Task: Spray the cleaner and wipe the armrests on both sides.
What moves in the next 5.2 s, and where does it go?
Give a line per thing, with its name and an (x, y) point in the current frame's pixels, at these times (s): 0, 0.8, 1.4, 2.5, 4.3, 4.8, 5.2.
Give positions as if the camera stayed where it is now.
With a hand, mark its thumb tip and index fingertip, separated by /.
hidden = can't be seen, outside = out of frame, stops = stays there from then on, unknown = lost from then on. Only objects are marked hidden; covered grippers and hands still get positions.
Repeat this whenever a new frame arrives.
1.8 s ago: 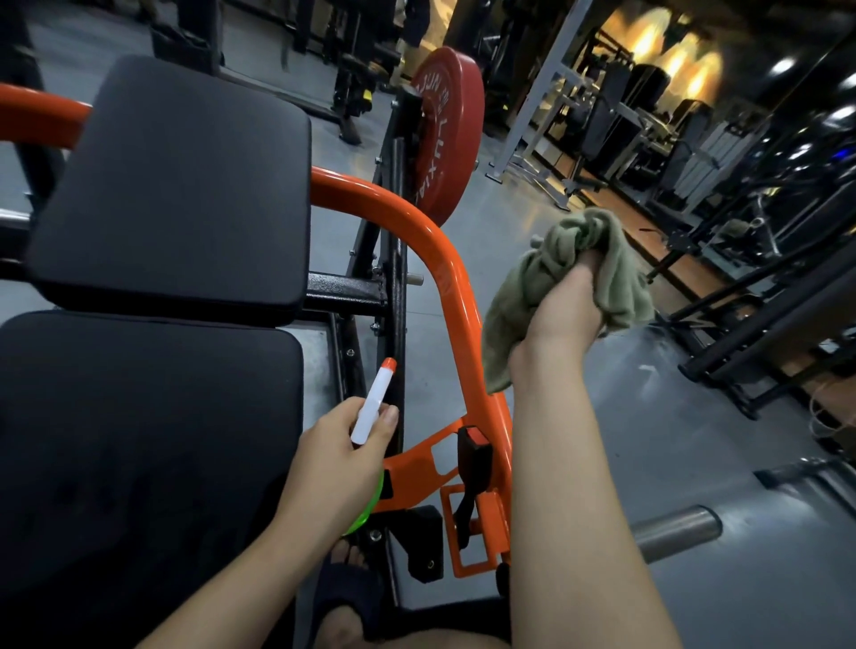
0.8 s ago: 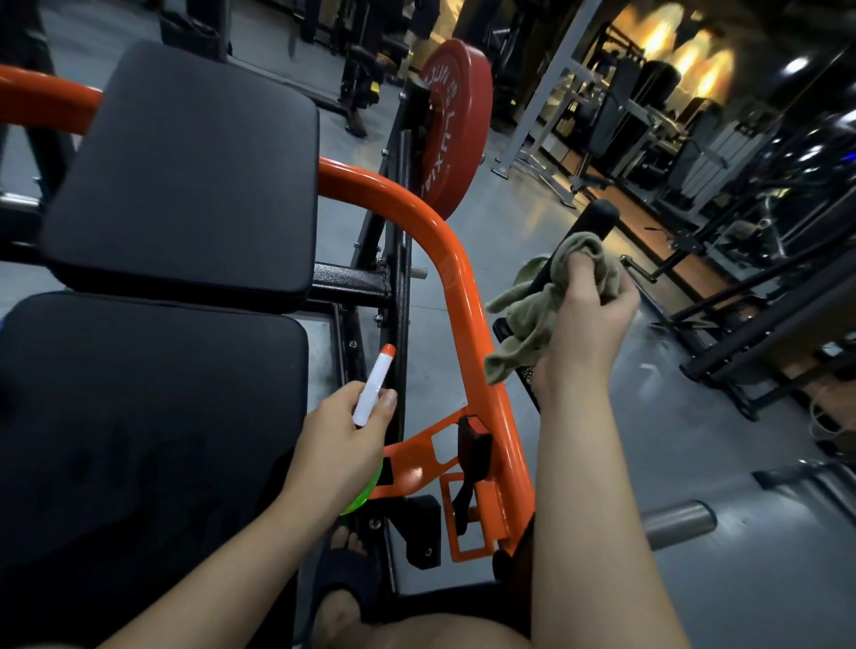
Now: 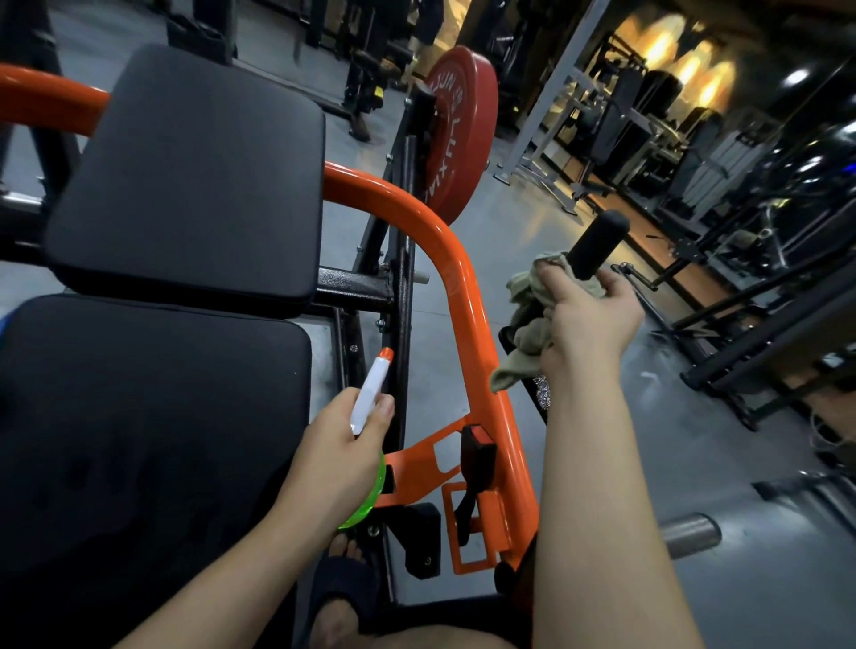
green spray bottle with white nozzle: (362, 423) (372, 436) (362, 436) (356, 434) (358, 442) stops
pale green cloth: (538, 310) (541, 310) (594, 356) (580, 359) (492, 364) (504, 379) (514, 393)
left hand: (385, 395)/(388, 417) (395, 413)/(396, 432) (383, 409)/(384, 434) (376, 403)/(384, 418) (376, 413)/(373, 438) (360, 410)/(368, 429) (363, 412)/(371, 431)
right hand: (537, 264)/(570, 265) (512, 332)/(535, 310) (621, 283)/(583, 329) (641, 342)/(630, 298) (488, 348)/(504, 367) unknown

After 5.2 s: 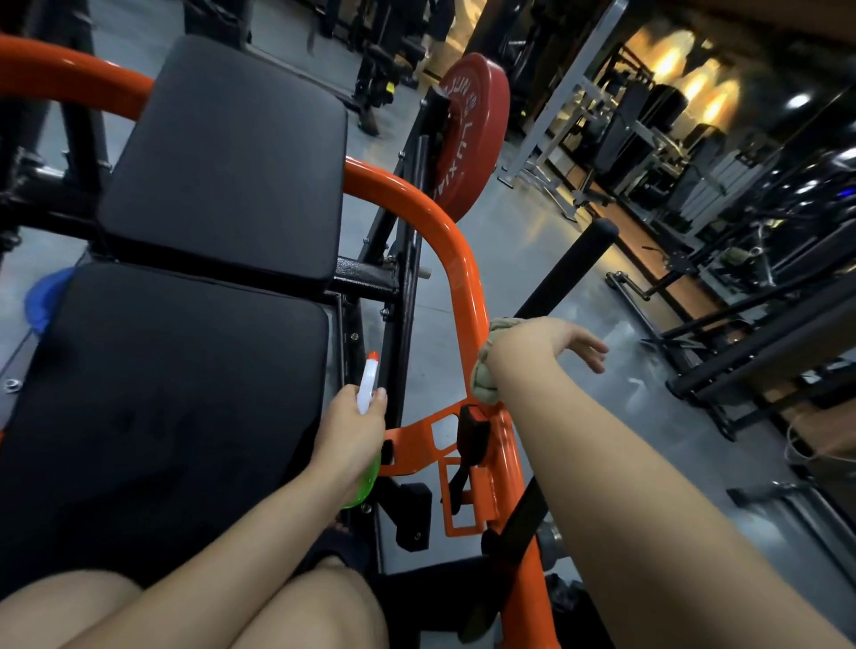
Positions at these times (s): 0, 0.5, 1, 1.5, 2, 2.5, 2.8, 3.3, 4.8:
green spray bottle with white nozzle: (364, 408) (363, 418) (373, 418) (371, 417) (416, 470) (414, 470) (409, 477) (397, 450) (412, 477)
pale green cloth: (511, 375) (524, 392) (494, 352) (496, 353) (499, 354) (496, 353) (496, 353) (499, 354) (500, 373)
left hand: (375, 384)/(381, 401) (379, 396)/(385, 414) (387, 396)/(388, 414) (392, 395)/(393, 408) (442, 460)/(412, 468) (436, 448)/(415, 476) (426, 465)/(406, 490) (412, 432)/(395, 461) (436, 454)/(412, 480)

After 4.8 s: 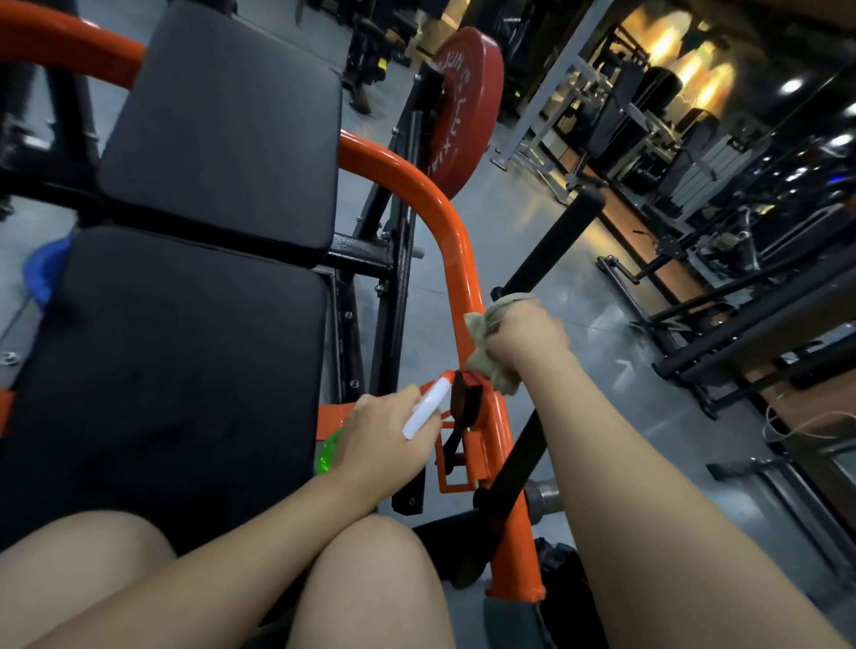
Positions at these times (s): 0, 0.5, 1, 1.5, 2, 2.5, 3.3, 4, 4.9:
green spray bottle with white nozzle: (408, 430) (417, 438) (371, 424) (373, 417) (359, 426) (420, 426) (399, 431) (406, 402) (439, 433)
pale green cloth: (491, 340) (490, 337) (522, 362) (533, 365) (543, 391) (509, 452) (501, 348) (495, 337) (539, 359)
left hand: (430, 409)/(408, 432) (433, 421)/(416, 443) (393, 389)/(396, 410) (396, 391)/(383, 416) (390, 384)/(379, 413) (457, 385)/(445, 400) (415, 378)/(419, 396) (424, 364)/(422, 387) (472, 397)/(447, 432)
right hand: (488, 343)/(512, 331) (487, 325)/(518, 318) (518, 360)/(550, 361) (517, 370)/(563, 355) (519, 389)/(575, 387) (473, 447)/(520, 460) (486, 332)/(544, 317) (490, 294)/(497, 311) (517, 361)/(557, 351)

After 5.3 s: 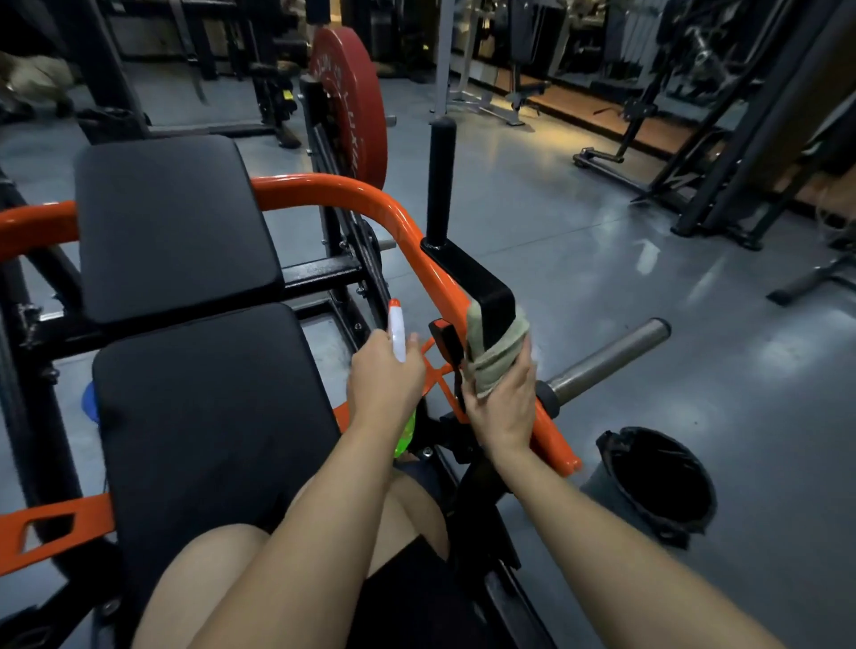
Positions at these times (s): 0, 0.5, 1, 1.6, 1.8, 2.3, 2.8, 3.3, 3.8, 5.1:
green spray bottle with white nozzle: (400, 368) (429, 376) (422, 380) (418, 365) (423, 371) (430, 378) (450, 396) (453, 400) (415, 376) (568, 444)
pale green cloth: (495, 351) (508, 425) (454, 276) (446, 282) (456, 276) (528, 422) (534, 470) (532, 433) (496, 305) (594, 458)
left hand: (411, 330)/(403, 358) (448, 349)/(433, 370) (425, 346)/(423, 370) (425, 338)/(425, 361) (432, 342)/(428, 368) (441, 339)/(437, 375) (469, 358)/(457, 391) (477, 364)/(462, 396) (425, 337)/(425, 372) (594, 403)/(575, 417)
right hand: (464, 380)/(528, 337) (462, 479)/(526, 418) (446, 296)/(469, 240) (417, 251)/(439, 260) (449, 239)/(459, 258) (481, 461)/(502, 448) (505, 517)/(523, 495) (492, 473)/(518, 450) (473, 312)/(527, 289) (631, 443)/(605, 450)

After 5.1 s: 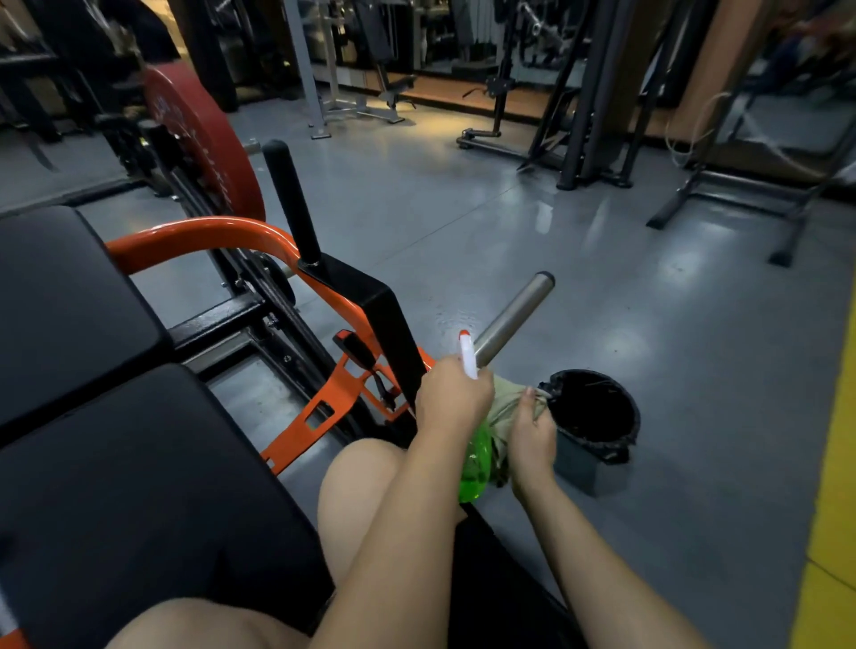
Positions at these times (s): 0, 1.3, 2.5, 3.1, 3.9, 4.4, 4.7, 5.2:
green spray bottle with white nozzle: (472, 408) (476, 419) (394, 371) (452, 337) (453, 348) (316, 389) (323, 384) (351, 397)
pale green cloth: (508, 412) (557, 428) (479, 369) (499, 336) (487, 359) (481, 357) (477, 356) (471, 355)
left hand: (484, 365)/(472, 383) (490, 356)/(500, 378) (386, 322)/(400, 322) (452, 294)/(464, 283) (458, 303)/(471, 304) (314, 348)/(325, 360) (325, 347)/(326, 360) (352, 354)/(358, 362)
right hand: (533, 389)/(517, 402) (611, 420)/(590, 423) (452, 342)/(477, 355) (493, 307)/(519, 311) (454, 351)/(479, 350) unknown

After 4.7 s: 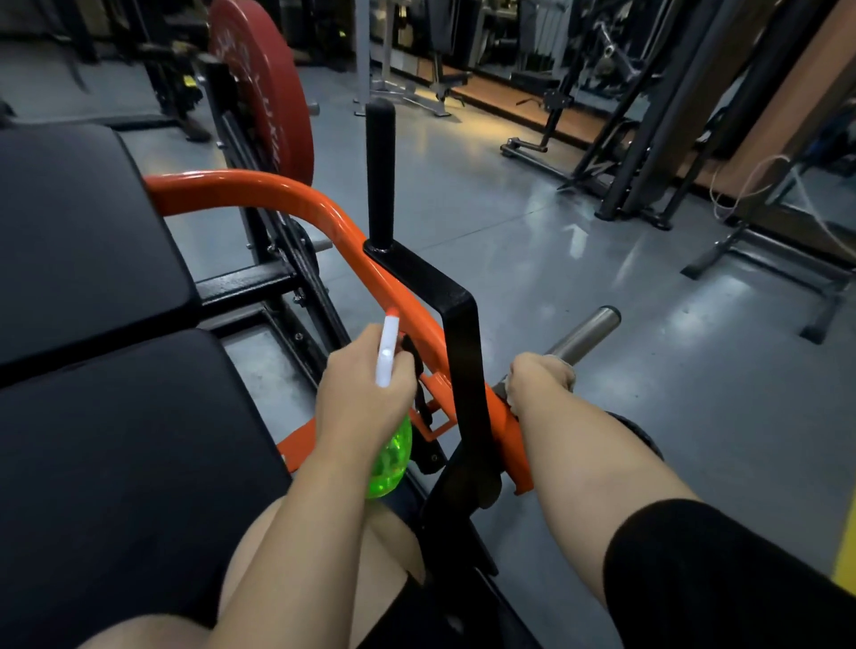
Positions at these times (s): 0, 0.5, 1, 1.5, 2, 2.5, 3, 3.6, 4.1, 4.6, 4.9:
green spray bottle with white nozzle: (387, 399) (411, 418) (409, 411) (418, 407) (412, 419) (402, 415) (407, 415) (405, 411) (405, 392) (399, 389) (405, 393)
pale green cloth: (528, 386) (521, 383) (527, 392) (532, 385) (525, 389) (520, 376) (522, 382) (548, 359) (566, 335) (568, 334) (576, 332)
left hand: (396, 355)/(395, 371) (420, 367)/(424, 377) (416, 367)/(418, 376) (423, 372)/(423, 381) (420, 360)/(438, 356) (410, 362)/(428, 360) (417, 363)/(438, 364) (413, 366)/(427, 368) (412, 350)/(425, 348) (405, 349)/(408, 361) (409, 354)/(407, 367)

